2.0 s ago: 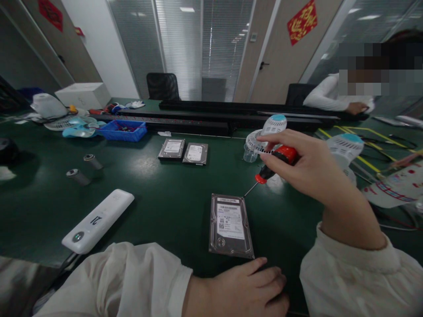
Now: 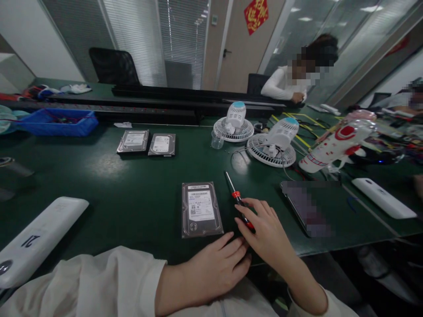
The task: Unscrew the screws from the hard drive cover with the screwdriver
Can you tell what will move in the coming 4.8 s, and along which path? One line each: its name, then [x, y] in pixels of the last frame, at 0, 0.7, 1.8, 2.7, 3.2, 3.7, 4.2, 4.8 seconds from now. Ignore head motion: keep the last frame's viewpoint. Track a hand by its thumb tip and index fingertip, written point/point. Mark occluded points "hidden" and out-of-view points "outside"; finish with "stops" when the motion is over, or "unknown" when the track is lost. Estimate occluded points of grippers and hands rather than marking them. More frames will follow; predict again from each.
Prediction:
right hand: [240, 217]/[235, 208] [218, 182]/[214, 179] [214, 177]/[214, 180] [233, 165]/[235, 159] [233, 164]/[235, 158] [238, 160]/[239, 163] [246, 218]/[259, 222] [231, 215]/[237, 211]

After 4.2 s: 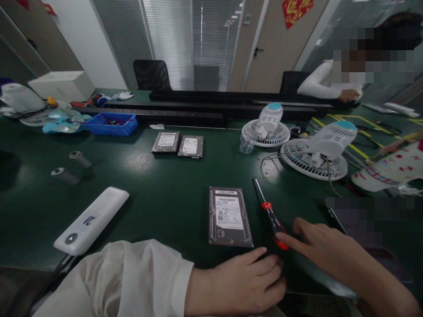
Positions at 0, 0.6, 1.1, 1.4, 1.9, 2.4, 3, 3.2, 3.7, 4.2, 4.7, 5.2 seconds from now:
red and black screwdriver: [272, 218] [265, 216] [304, 187] [306, 166] [280, 164] [289, 180] [285, 180] [284, 179] [267, 185] [275, 182] [330, 190] [274, 224]
right hand: [279, 235]/[296, 243] [261, 229]/[269, 225] [311, 186]/[320, 177] [315, 159]/[325, 128] [267, 164]/[287, 132] [271, 177]/[288, 158] [268, 176]/[286, 157] [266, 178]/[284, 147] [268, 176]/[259, 166] [266, 180]/[275, 168] [317, 195]/[337, 175] [290, 246]/[271, 242]

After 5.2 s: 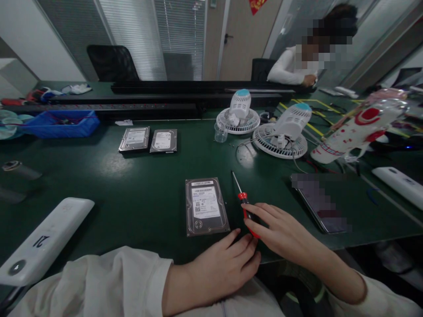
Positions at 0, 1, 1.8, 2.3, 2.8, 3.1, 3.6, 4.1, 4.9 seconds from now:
red and black screwdriver: [245, 205] [242, 217] stops
right hand: [260, 222]/[245, 222] [226, 201]/[228, 208] [224, 200]/[220, 202] [223, 200]/[220, 204] [221, 199]/[221, 203] [221, 200]/[222, 203] [223, 200]/[224, 205] [222, 201]/[222, 205] [222, 199]/[221, 202]

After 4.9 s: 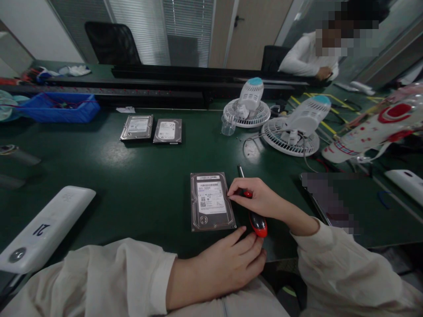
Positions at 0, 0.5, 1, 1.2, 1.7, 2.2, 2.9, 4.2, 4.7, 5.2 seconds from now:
red and black screwdriver: [253, 217] [253, 217] [253, 217] [253, 217] [253, 217] [253, 217] [253, 217] hidden [287, 157] [276, 158]
left hand: [255, 265]/[263, 251] [256, 264]/[264, 252] [253, 265]/[263, 251] [254, 265]/[263, 251] [254, 265]/[263, 250] [254, 265]/[263, 251] [254, 265]/[263, 251] [264, 279]/[248, 224] [247, 256]/[238, 207] [249, 257]/[235, 205]
right hand: [230, 196]/[228, 198] [227, 195]/[227, 198] [228, 195]/[229, 200] [227, 195]/[229, 200] [227, 195]/[229, 199] [227, 195]/[230, 199] [235, 187]/[236, 192] unknown

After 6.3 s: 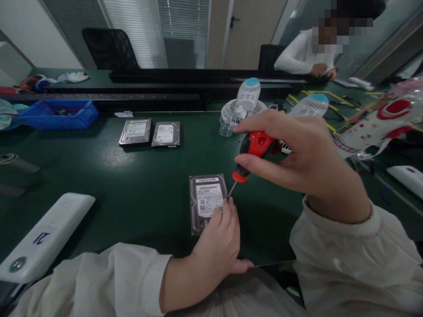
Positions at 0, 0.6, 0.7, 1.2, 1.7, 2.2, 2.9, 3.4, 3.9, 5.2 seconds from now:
red and black screwdriver: [246, 158] [245, 155] [247, 155] [245, 157] [247, 157] [247, 163] [246, 159] [284, 145] [253, 207] [241, 209]
left hand: [251, 261]/[235, 206] [251, 259]/[235, 207] [251, 260]/[235, 207] [251, 260]/[235, 207] [251, 259]/[236, 208] [250, 259]/[236, 208] [250, 258]/[235, 208] [251, 257]/[237, 209] [271, 292]/[264, 270] [260, 289]/[245, 285]
right hand: [238, 159]/[232, 137] [253, 147]/[228, 126] [257, 144]/[232, 123] [253, 146]/[230, 127] [255, 145]/[232, 127] [252, 152]/[237, 139] [259, 146]/[232, 132] [275, 179]/[269, 153] [260, 224]/[254, 220] [242, 165]/[241, 167]

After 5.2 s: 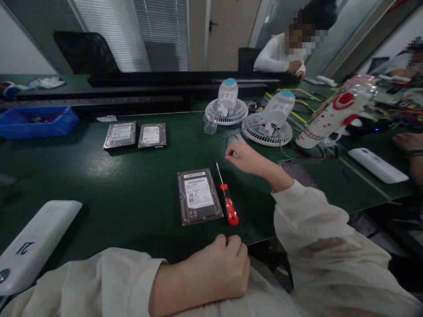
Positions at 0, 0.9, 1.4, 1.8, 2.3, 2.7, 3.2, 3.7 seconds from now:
red and black screwdriver: [227, 198] [227, 198] [231, 192] [234, 177] [240, 134] [240, 142] [246, 142] [253, 146]
hard drive with dark cover and white label: [199, 195] [200, 194] [199, 188] [198, 178] [198, 178] [198, 177] [199, 176] [196, 174]
left hand: [247, 263]/[234, 262] [203, 221]/[207, 217] [199, 211]/[206, 205] [197, 197]/[205, 192] [194, 202]/[204, 194] [196, 203]/[205, 195] [208, 211]/[210, 197] [221, 227]/[223, 206]
right hand: [226, 158]/[226, 160] [249, 212]/[230, 214] [243, 212]/[231, 212] [246, 191]/[235, 185] [238, 131]/[237, 108] [231, 134]/[241, 110] [240, 136]/[255, 112] [245, 138]/[257, 116]

